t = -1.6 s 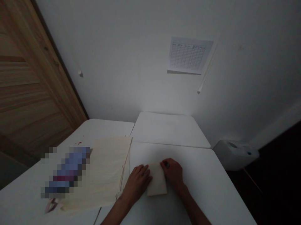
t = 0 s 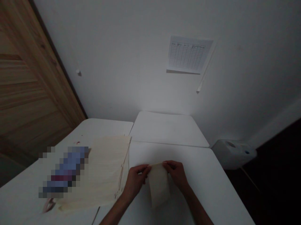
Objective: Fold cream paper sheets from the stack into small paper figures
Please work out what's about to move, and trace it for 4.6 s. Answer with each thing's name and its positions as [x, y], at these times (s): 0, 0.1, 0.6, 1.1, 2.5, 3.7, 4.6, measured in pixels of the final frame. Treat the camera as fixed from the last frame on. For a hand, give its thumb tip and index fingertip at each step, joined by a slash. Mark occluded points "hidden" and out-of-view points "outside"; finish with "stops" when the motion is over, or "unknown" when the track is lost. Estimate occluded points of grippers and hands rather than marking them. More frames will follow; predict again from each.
folded cream paper sheet: [159, 184] [159, 184] [158, 184] [155, 180] stops
left hand: [152, 167]/[152, 169] [152, 167]/[152, 169] [151, 167]/[152, 171] [150, 164]/[149, 169] [148, 171]/[150, 174] [149, 194]/[152, 194] [144, 196]/[150, 192]
right hand: [163, 164]/[162, 165] [164, 164]/[162, 165] [164, 164]/[162, 166] [161, 163]/[160, 166] [163, 176]/[160, 165] [164, 184]/[160, 166] [164, 194]/[163, 182]

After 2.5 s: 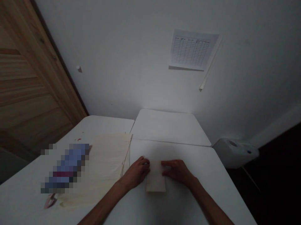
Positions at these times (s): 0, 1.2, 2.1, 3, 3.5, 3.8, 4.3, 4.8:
folded cream paper sheet: [156, 177] [155, 176] [155, 177] [155, 176] [155, 173] [154, 172] stops
left hand: [149, 169]/[151, 172] [149, 192]/[153, 192] [145, 194]/[151, 190] [156, 211]/[162, 196] [153, 199]/[157, 188] [150, 203]/[158, 189] stops
right hand: [164, 174]/[161, 163] [165, 182]/[161, 164] [165, 192]/[164, 180] [166, 194]/[164, 180] [164, 190]/[162, 178] [164, 184]/[161, 177] [164, 188]/[157, 184] [168, 166]/[164, 161]

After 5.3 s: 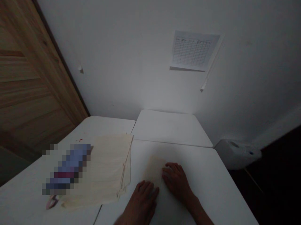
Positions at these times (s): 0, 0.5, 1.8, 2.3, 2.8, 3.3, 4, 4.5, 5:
folded cream paper sheet: [155, 171] [154, 171] [156, 172] [156, 173] [156, 173] [155, 174] [150, 173] [150, 180] [158, 172]
left hand: [151, 202]/[160, 191] [150, 202]/[156, 189] [143, 186]/[152, 176] [153, 175]/[154, 160] [152, 177]/[156, 162] [150, 186]/[152, 170] [151, 189]/[151, 188] [147, 191]/[152, 189] [149, 190]/[157, 178]
right hand: [165, 174]/[162, 169] [161, 190]/[161, 174] [161, 190]/[161, 175] [162, 190]/[162, 175] [163, 190]/[162, 174] [163, 190]/[161, 174] [161, 190]/[158, 191] [163, 185]/[161, 187] [168, 182]/[176, 168]

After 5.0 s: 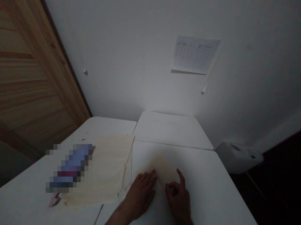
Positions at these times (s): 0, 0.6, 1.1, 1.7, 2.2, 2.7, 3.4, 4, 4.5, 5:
folded cream paper sheet: [159, 173] [158, 173] [159, 174] [156, 177] [155, 177] [155, 178] [155, 176] [154, 177] [156, 175] [156, 173]
left hand: [150, 192]/[158, 180] [148, 193]/[162, 178] [154, 183]/[159, 170] [150, 200]/[155, 177] [148, 199]/[154, 185] [148, 196]/[154, 185] [148, 195]/[153, 183] [146, 198]/[151, 191] [149, 189]/[152, 187] [147, 197]/[160, 191]
right hand: [169, 183]/[178, 170] [167, 179]/[161, 176] [165, 179]/[160, 175] [162, 175]/[158, 166] [162, 178]/[157, 172] [165, 191]/[160, 175] [163, 196]/[159, 179] [164, 192]/[159, 179] [166, 195]/[160, 187] [166, 193]/[159, 189]

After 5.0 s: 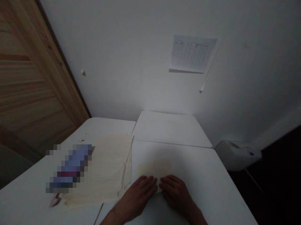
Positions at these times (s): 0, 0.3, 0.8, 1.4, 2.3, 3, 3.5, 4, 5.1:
left hand: [146, 196]/[159, 189] [150, 196]/[158, 193] [140, 196]/[152, 193] [143, 188]/[149, 187] [150, 173]/[152, 174] [150, 175]/[154, 172] [149, 178]/[157, 174] [154, 180]/[158, 174] [154, 179]/[158, 174]
right hand: [165, 191]/[159, 188] [164, 190]/[161, 190] [165, 193]/[161, 187] [165, 193]/[161, 183] [165, 194]/[161, 174] [165, 193]/[161, 174] [165, 194]/[161, 174] [165, 193]/[161, 174] [166, 197]/[159, 187]

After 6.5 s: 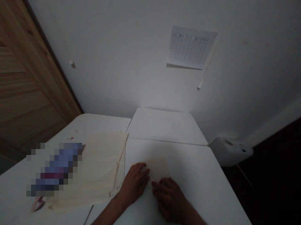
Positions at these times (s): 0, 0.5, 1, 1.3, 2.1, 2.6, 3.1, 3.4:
left hand: [146, 177]/[150, 172] [139, 195]/[151, 189] [139, 198]/[153, 189] [140, 198]/[152, 188] [136, 190]/[139, 179] [134, 187]/[136, 176] [133, 185]/[134, 174] [143, 183]/[152, 177]

